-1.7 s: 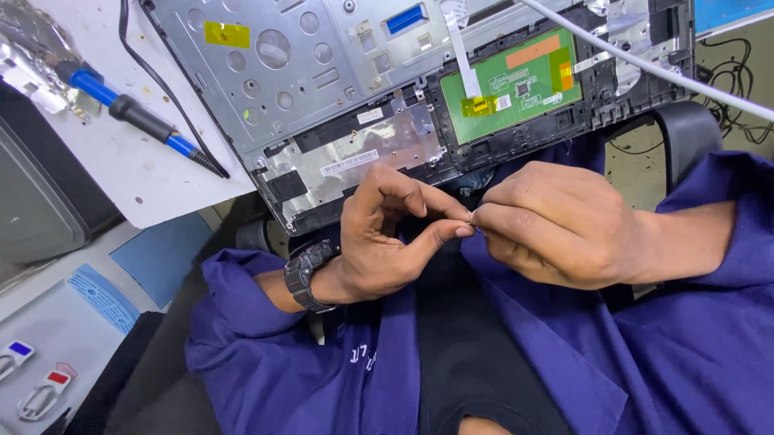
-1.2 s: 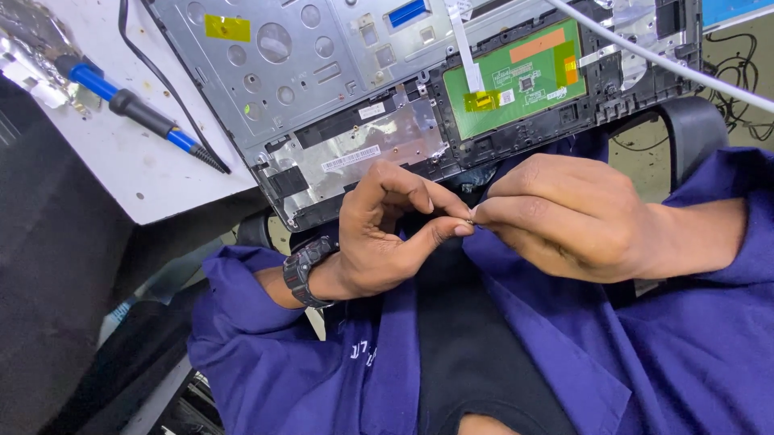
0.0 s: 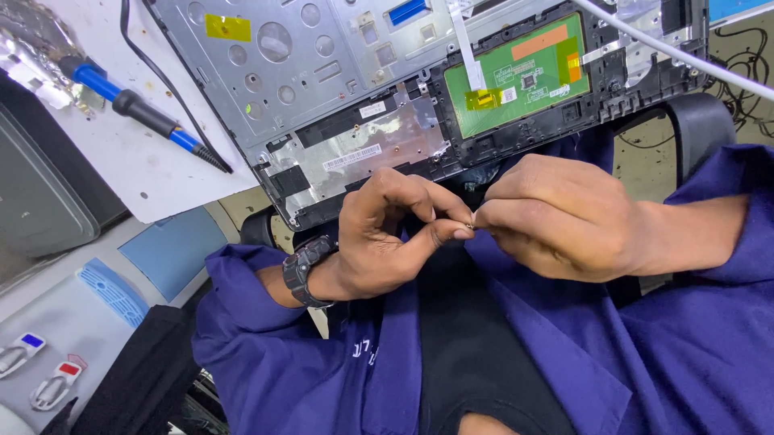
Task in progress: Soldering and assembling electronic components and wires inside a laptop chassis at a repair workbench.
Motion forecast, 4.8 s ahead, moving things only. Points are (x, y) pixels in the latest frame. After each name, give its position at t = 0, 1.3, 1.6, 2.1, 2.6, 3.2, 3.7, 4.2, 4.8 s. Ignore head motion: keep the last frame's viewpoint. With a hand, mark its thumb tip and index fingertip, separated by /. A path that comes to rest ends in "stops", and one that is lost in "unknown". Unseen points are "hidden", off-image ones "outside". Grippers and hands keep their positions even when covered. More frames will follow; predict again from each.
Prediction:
tiny screw with brass insert: (472, 224) (470, 221) (474, 223) (482, 261) (488, 260) (495, 259) hidden hidden hidden
left hand: (463, 225)/(424, 215) (468, 229)/(427, 210) (471, 227)/(436, 216) (486, 280)/(463, 251) (456, 274)/(445, 269) (485, 258)/(487, 261) (468, 245)/(488, 259) (88, 280)/(93, 282) (56, 221)/(53, 208)
right hand: (493, 227)/(484, 213) (488, 223)/(480, 209) (489, 239)/(482, 217) (509, 276)/(497, 258) (620, 181)/(633, 167) (499, 249)/(498, 252) (485, 256)/(487, 255) outside outside

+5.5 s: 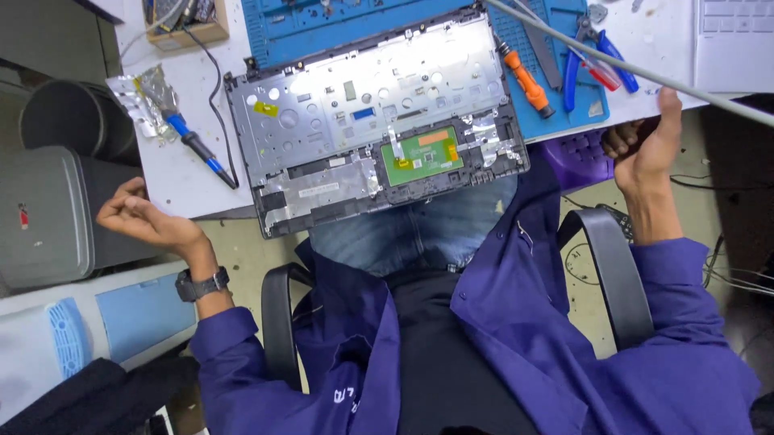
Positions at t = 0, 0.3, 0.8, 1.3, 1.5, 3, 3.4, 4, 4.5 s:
purple plastic stool: (576, 157) (576, 157) (596, 159) (613, 166) (633, 176) (656, 181) stops
orange-handled pliers: hidden hidden hidden hidden hidden hidden hidden outside (409, 242)
left hand: (124, 199)/(128, 197) (130, 198)/(133, 198) (131, 207)/(132, 203) (123, 209)/(126, 206) (124, 207)/(125, 204) (326, 241)/(327, 241) (429, 246)/(430, 251) (389, 241)/(396, 238) (404, 222)/(406, 220)
right hand: (669, 85)/(640, 129) (638, 121)/(665, 105) (641, 122)/(649, 114) (664, 124)/(689, 109) (682, 137)/(709, 123) outside/(690, 5) unknown

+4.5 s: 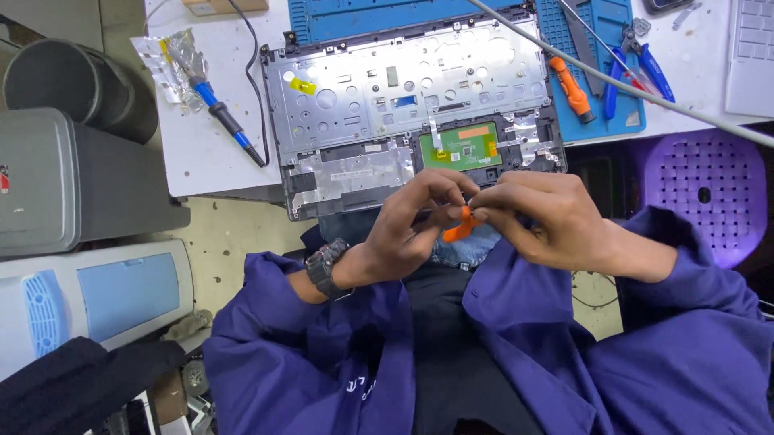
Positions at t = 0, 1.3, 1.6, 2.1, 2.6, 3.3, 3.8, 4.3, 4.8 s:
tiny screw with brass insert: hidden hidden hidden (504, 168) (495, 179) (477, 190) stops
orange-handled pliers: (461, 225) (466, 222) (454, 204) (439, 193) stops
left hand: (458, 204)/(461, 201) (468, 205)/(465, 184) (470, 217)/(468, 192) (451, 211)/(454, 169) (459, 202)/(433, 174) (471, 221)/(428, 190) (471, 220)/(428, 193) (470, 219)/(427, 193) (466, 212)/(424, 190)
right hand: (481, 210)/(468, 207) (478, 198)/(484, 190) (510, 180)/(524, 173) (510, 175)/(518, 164) (494, 189)/(501, 175) (476, 196)/(480, 187) (475, 195)/(481, 184) (477, 188)/(478, 186) (481, 188)/(479, 186)

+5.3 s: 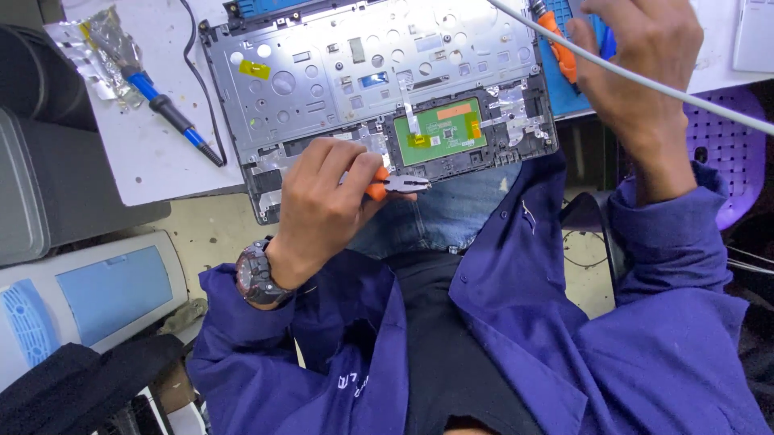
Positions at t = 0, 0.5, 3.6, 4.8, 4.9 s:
tiny screw with brass insert: (429, 185) (411, 150) hidden hidden hidden
orange-handled pliers: (387, 184) (372, 156) (289, 182) (310, 182) (313, 181)
long red-handled screwdriver: hidden hidden (604, 150) (634, 179) (642, 178)
left hand: (394, 182)/(372, 167) (373, 149)/(359, 144) (329, 178)/(290, 180) (350, 182)/(305, 194) (353, 182)/(311, 175)
right hand: (579, 19)/(587, 15) outside (570, 163)/(590, 168) (589, 163)/(612, 174) (597, 166)/(615, 172)

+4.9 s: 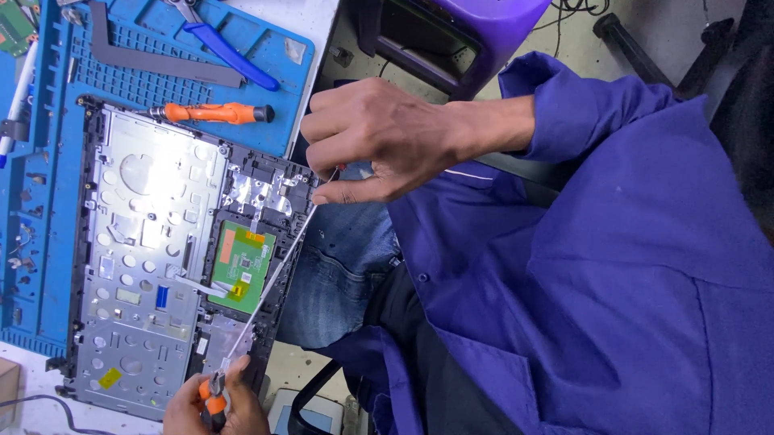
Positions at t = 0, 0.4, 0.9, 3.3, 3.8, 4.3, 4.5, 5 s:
orange-handled pliers: (215, 393) (220, 391) (221, 394) (233, 352) stops
long red-handled screwdriver: (287, 259) (278, 252) (287, 250) (340, 204) (350, 201) (370, 197) (378, 192) (377, 193)
left hand: (243, 351)/(214, 386) (235, 365)/(220, 384) (242, 360)/(215, 385) (247, 332)/(219, 348) (246, 332)/(219, 349) (243, 334)/(220, 348) (244, 333)/(221, 349) (238, 337)/(222, 350)
right hand: (311, 200)/(338, 171) (317, 188)/(330, 179) (317, 200)/(321, 186) (383, 151)/(363, 149) (393, 150)/(373, 147) (415, 147)/(409, 148) (424, 144)/(422, 146) (421, 142)/(415, 146)

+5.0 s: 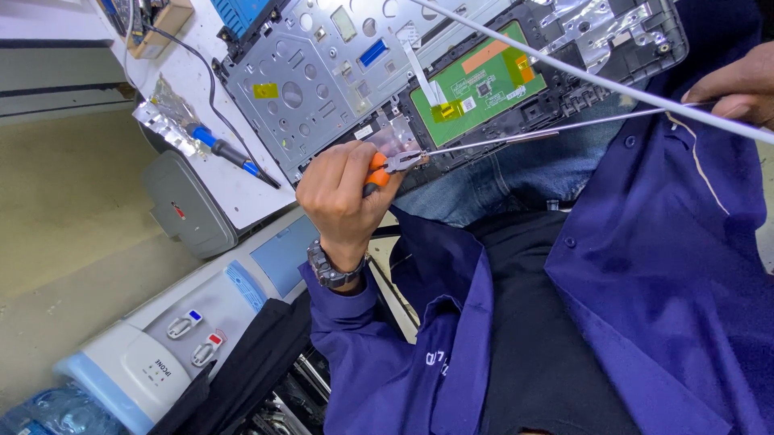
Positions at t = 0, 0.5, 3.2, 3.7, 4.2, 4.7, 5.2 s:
long red-handled screwdriver: (588, 123) (596, 119) (589, 93) (588, 93) (588, 93) (577, 97) (580, 81)
left hand: (407, 156)/(377, 154) (411, 158)/(377, 150) (406, 168)/(364, 157) (406, 160)/(366, 154) (410, 159)/(366, 150) (426, 159)/(366, 163) (417, 145)/(362, 166)
right hand: (716, 111)/(691, 109) (726, 111)/(688, 83) (703, 72)/(731, 73) unknown

